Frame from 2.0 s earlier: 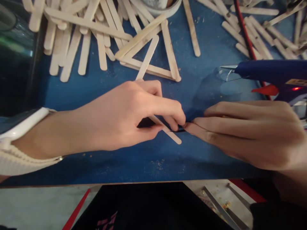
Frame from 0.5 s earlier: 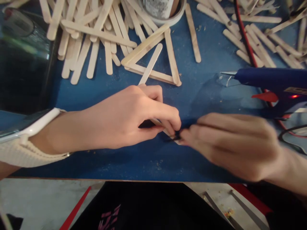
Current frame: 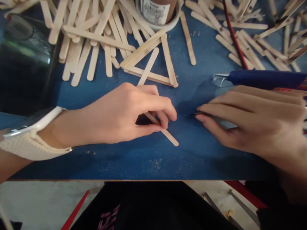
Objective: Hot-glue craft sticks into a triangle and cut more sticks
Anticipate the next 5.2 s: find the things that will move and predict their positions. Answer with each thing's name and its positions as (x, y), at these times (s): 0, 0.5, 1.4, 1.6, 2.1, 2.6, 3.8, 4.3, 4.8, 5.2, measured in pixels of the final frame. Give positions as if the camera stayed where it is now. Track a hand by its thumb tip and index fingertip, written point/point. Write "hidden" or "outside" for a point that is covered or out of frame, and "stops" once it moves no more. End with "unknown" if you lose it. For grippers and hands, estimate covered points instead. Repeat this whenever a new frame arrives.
wooden craft stick with angled tip: (156, 123) (156, 113) (160, 112) (160, 112) (158, 106) (159, 107) (157, 115) stops
yellow utility knife: (216, 117) (216, 97) stops
left hand: (163, 122)/(175, 126) (164, 110)/(172, 118) (168, 110)/(166, 118) (168, 110)/(167, 119) (160, 105)/(157, 112) (165, 107)/(162, 113) (164, 115)/(165, 121) (166, 113)/(165, 119) (163, 113)/(164, 119) (164, 114)/(166, 122)
right hand: (197, 113)/(202, 115) (174, 119)/(172, 125) (170, 109)/(169, 119) (167, 112)/(170, 121) unknown

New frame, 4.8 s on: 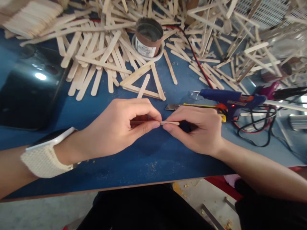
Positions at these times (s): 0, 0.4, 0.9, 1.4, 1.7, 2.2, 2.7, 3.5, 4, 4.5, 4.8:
wooden craft stick with angled tip: (151, 122) (151, 122) (150, 122) (150, 122) (150, 123) (150, 123) (151, 123) (147, 122) (150, 119) (151, 118) (142, 117)
left hand: (157, 121)/(158, 126) (157, 122)/(159, 128) (157, 122)/(160, 131) (158, 123)/(160, 131) (157, 124)/(160, 132) (157, 124)/(161, 132) (157, 125)/(161, 133) (158, 121)/(158, 130) (155, 115)/(157, 123) (157, 113)/(159, 122) (160, 113)/(159, 120)
right hand: (162, 124)/(165, 129) (161, 125)/(162, 133) (159, 127)/(161, 135) (158, 131)/(161, 138) (157, 133)/(162, 138) (157, 134)/(162, 138) (158, 136)/(163, 139) (160, 125)/(160, 135) (162, 120)/(160, 130) (162, 118)/(161, 130) (164, 117)/(167, 133)

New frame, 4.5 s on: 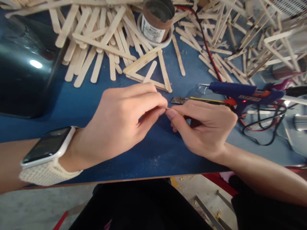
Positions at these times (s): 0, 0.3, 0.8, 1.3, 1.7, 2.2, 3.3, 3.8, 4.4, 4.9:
wooden craft stick with angled tip: (156, 109) (147, 107) (158, 96) (158, 96) (155, 95) (158, 98) (151, 107) (151, 108) (152, 109) (151, 112)
yellow utility knife: (204, 102) (204, 102) (204, 102) (204, 102) (204, 102) (204, 102) (183, 116) (183, 119) (185, 119) (185, 120)
short craft stick offcut: hidden (178, 112) (185, 113) (183, 113) hidden hidden hidden hidden hidden hidden
left hand: (163, 104)/(164, 114) (166, 103)/(165, 112) (171, 94)/(166, 102) (163, 93)/(165, 101) (164, 99)/(162, 101) (162, 103)/(161, 101) (173, 117)/(160, 116) (166, 116)/(162, 118) (172, 127)/(163, 122) (175, 129)/(161, 124)
right hand: (168, 109)/(166, 123) (170, 108)/(172, 126) (172, 113)/(173, 124) (172, 114)/(170, 124) (167, 153)/(173, 149) unknown

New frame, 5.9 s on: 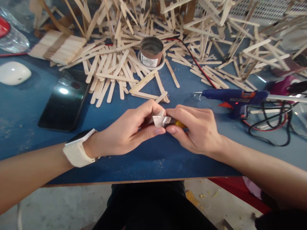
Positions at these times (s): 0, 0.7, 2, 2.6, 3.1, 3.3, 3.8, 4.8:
wooden craft stick with angled tip: (151, 119) (150, 120) (150, 117) (148, 99) (149, 105) (149, 106) (149, 109) (145, 98)
yellow utility knife: (179, 123) (179, 123) (179, 120) (191, 92) (177, 112) (177, 113) (178, 113) (190, 99)
left hand: (173, 131)/(158, 126) (174, 129)/(159, 126) (166, 122)/(159, 125) (167, 102)/(150, 112) (165, 106)/(156, 115) (165, 107)/(158, 116) (168, 115)/(160, 115) (149, 102)/(155, 108)
right hand: (165, 130)/(162, 120) (165, 130)/(162, 123) (164, 124)/(158, 116) (175, 87)/(172, 92) (162, 112)/(162, 111) (161, 114)/(162, 113) (159, 114)/(164, 114) (181, 97)/(178, 105)

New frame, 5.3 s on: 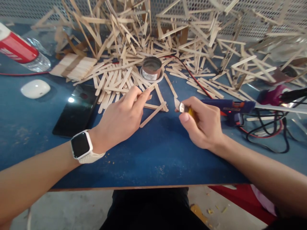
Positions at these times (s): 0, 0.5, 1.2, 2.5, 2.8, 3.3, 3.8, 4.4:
wooden craft stick with angled tip: (148, 91) hidden hidden (150, 112) stops
wooden craft stick: (153, 114) (153, 114) (160, 124) (150, 137) stops
yellow utility knife: (190, 112) (190, 116) (192, 121) (175, 132) (174, 133) stops
left hand: (138, 106)/(150, 91) (142, 106)/(151, 94) (152, 120)/(153, 123) (156, 133)/(155, 145) (155, 133)/(156, 146) stops
right hand: (175, 115)/(179, 116) (171, 116)/(178, 116) (174, 123)/(175, 116) (174, 134)/(169, 137) (171, 135)/(168, 140) (173, 136)/(168, 142) stops

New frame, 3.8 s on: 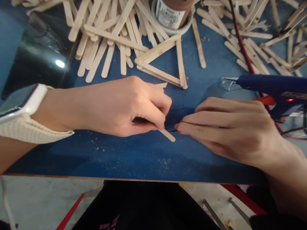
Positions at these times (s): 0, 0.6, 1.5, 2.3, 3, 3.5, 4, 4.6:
yellow utility knife: (189, 123) (189, 123) (185, 124) (184, 125) (182, 124) (184, 124) stops
left hand: (164, 120)/(158, 136) (163, 122)/(161, 134) (162, 118)/(162, 136) (159, 119)/(155, 135) (160, 120)/(156, 133) (158, 121)/(156, 133) (158, 125)/(152, 135) (160, 122)/(157, 134)
right hand: (192, 125)/(175, 133) (190, 126)/(177, 132) (181, 130)/(173, 135) (176, 133)/(174, 138) (174, 132)/(179, 140) (184, 127)/(182, 138) (175, 129)/(175, 136) (175, 130)/(182, 139)

